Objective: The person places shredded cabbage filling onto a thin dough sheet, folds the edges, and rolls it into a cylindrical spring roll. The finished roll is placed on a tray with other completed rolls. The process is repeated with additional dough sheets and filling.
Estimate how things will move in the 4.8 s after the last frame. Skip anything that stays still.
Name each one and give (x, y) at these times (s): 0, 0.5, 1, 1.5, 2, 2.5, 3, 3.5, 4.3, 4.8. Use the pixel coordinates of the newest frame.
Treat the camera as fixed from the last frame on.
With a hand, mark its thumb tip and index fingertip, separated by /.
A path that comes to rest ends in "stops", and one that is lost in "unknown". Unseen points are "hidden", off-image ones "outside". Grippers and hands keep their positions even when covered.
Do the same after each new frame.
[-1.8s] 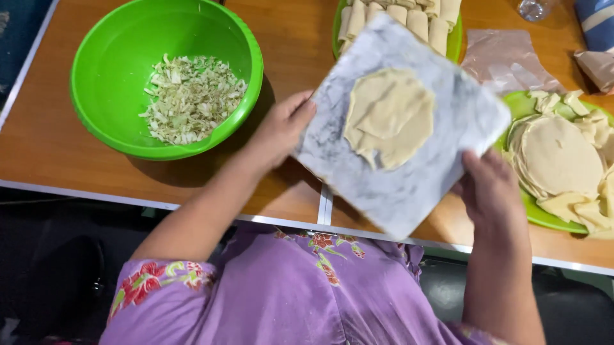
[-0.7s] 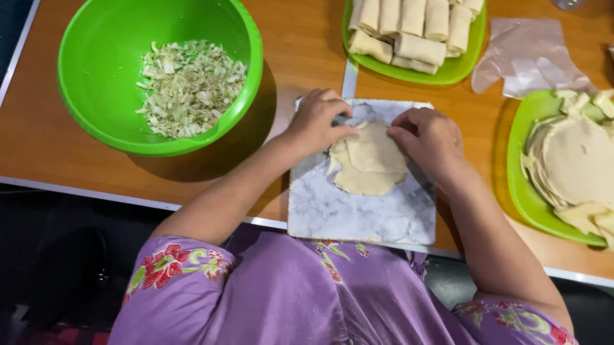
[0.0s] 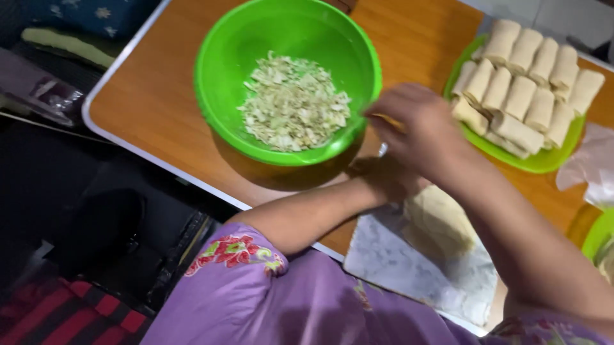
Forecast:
thin dough sheet: (437, 220) (439, 235) (442, 227) (441, 233) (440, 234) (442, 217) (451, 218) (453, 219) (454, 219) (458, 218)
pinch of shredded cabbage: hidden hidden hidden (301, 115) (314, 92) (373, 108) (442, 224) (449, 229) (443, 230) (449, 234)
left hand: (435, 177)/(434, 174) (437, 188)/(438, 178) (444, 180)/(446, 173) (444, 187)/(440, 174) (440, 182)/(437, 179) (434, 172)/(435, 165) (438, 200)/(446, 191) (431, 252)/(445, 210) (432, 244)/(435, 220) (436, 242)/(441, 223)
right hand: (374, 126)/(372, 116) (305, 149)/(261, 115) (283, 105)/(274, 81) (304, 128)/(289, 108) (307, 92)/(297, 77) (380, 95)/(379, 88) (447, 226)/(446, 218) (470, 228)/(465, 212) (455, 238)/(462, 226) (462, 244)/(468, 237)

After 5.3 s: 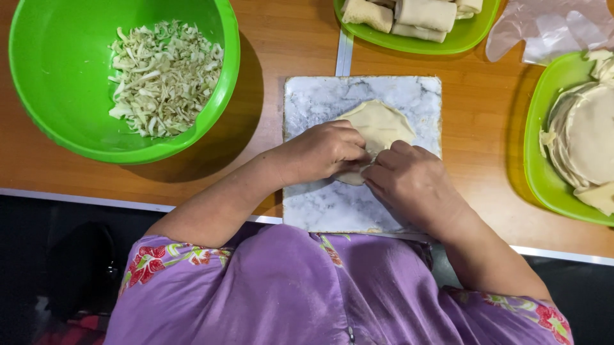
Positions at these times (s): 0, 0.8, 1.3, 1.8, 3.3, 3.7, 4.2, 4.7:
thin dough sheet: (373, 140) (373, 132) (376, 132) (378, 133) (380, 129) stops
left hand: (356, 172)/(365, 161) (357, 146)/(368, 128) (358, 151)/(369, 145) (365, 168)/(381, 160) (382, 183)/(396, 151) (383, 183)/(400, 146) (384, 168)/(399, 132) (381, 155)/(394, 124)
right hand: (368, 184)/(373, 179) (379, 145)/(381, 135) (379, 146)/(380, 138) (401, 152)/(399, 137) (400, 168)/(403, 160) (399, 170)/(399, 157) (393, 166)/(392, 150) (393, 164)/(395, 148)

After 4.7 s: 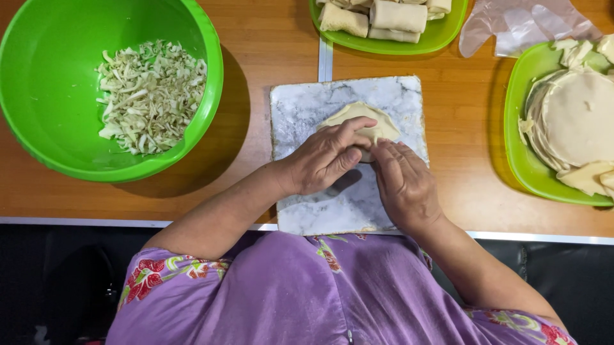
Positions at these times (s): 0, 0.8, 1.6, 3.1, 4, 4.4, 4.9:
thin dough sheet: (365, 130) (359, 128) (355, 131) (350, 134) stops
left hand: (362, 154)/(374, 123) (359, 164)/(375, 135) (362, 187)/(368, 158) (358, 190)/(362, 167) stops
right hand: (377, 162)/(377, 146) (373, 159)/(382, 144) (393, 131)/(400, 125) (380, 148)/(387, 131) (375, 138)/(370, 130) (375, 138)/(366, 124) (383, 140)/(369, 130)

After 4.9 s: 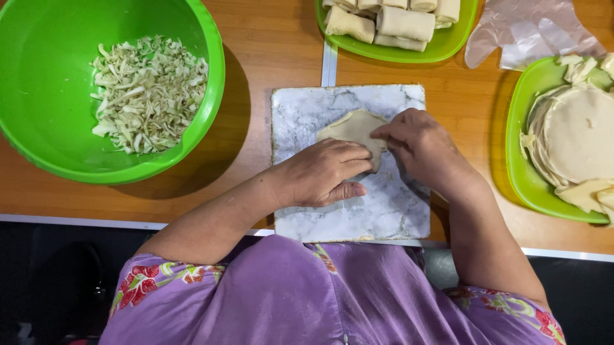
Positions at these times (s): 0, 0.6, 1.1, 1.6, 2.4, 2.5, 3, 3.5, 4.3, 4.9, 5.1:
thin dough sheet: (355, 135) (353, 135) (351, 136) (359, 132) (353, 137) (354, 138) (357, 138) (359, 138) (363, 138) stops
left hand: (367, 197)/(371, 169) (366, 196)/(371, 167) (364, 197)/(367, 170) (352, 161)/(352, 153) (310, 147)/(311, 129) (306, 163)/(306, 140) (323, 153)/(319, 146) (326, 150)/(326, 135) (328, 159)/(334, 136) (338, 162)/(344, 141) (338, 161)/(342, 129)
right hand: (390, 144)/(377, 133) (384, 138)/(385, 129) (372, 143)/(371, 134) (355, 172)/(358, 148) (356, 174)/(346, 146) (361, 173)/(346, 143) (367, 176)/(344, 149) (368, 176)/(345, 148) (371, 171)/(365, 154) (371, 173)/(366, 153) (375, 177)/(354, 144)

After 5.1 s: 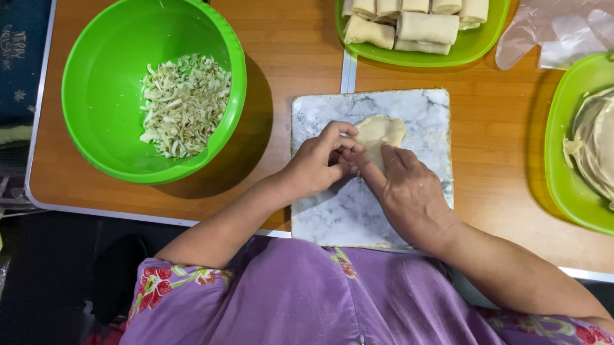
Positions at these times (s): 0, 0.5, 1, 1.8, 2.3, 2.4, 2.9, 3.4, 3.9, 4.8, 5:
left hand: (351, 166)/(354, 135) (338, 128)/(360, 120) (340, 122)/(351, 125) (353, 144)/(354, 137) (359, 139)/(363, 122) (354, 134)/(357, 119) (349, 184)/(358, 167) (344, 176)/(359, 163) (347, 171)/(357, 159) (358, 155)/(360, 144) (358, 149)/(359, 139)
right hand: (384, 181)/(359, 149) (386, 183)/(359, 155) (384, 185)/(359, 157) (385, 185)/(359, 155) (388, 180)/(369, 152) (386, 180)/(370, 153) (388, 180)/(376, 139) (399, 167)/(400, 142) (375, 174)/(373, 167) (392, 149)/(398, 123) (393, 141)/(394, 120)

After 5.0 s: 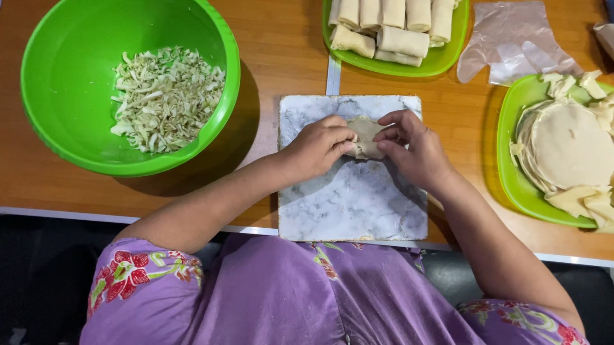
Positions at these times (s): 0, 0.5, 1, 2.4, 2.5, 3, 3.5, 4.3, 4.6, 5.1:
thin dough sheet: (366, 138) (362, 139) (366, 137) (371, 142) (371, 143) (367, 143) (368, 138) (382, 143) stops
left hand: (352, 148)/(353, 140) (349, 140)/(349, 136) (350, 141)/(357, 138) (350, 155)/(359, 143) (349, 155)/(358, 144) (349, 158)/(362, 142) (359, 166)/(371, 139) (353, 157)/(379, 142) (356, 157)/(381, 141) (360, 166)/(379, 144)
right hand: (382, 143)/(384, 124) (377, 141)/(379, 135) (364, 163)/(367, 144) (371, 160)/(375, 127) (370, 164)/(375, 130) (373, 159)/(371, 148) (383, 152)/(385, 133) (540, 118)/(542, 109) outside (592, 86)/(609, 72)

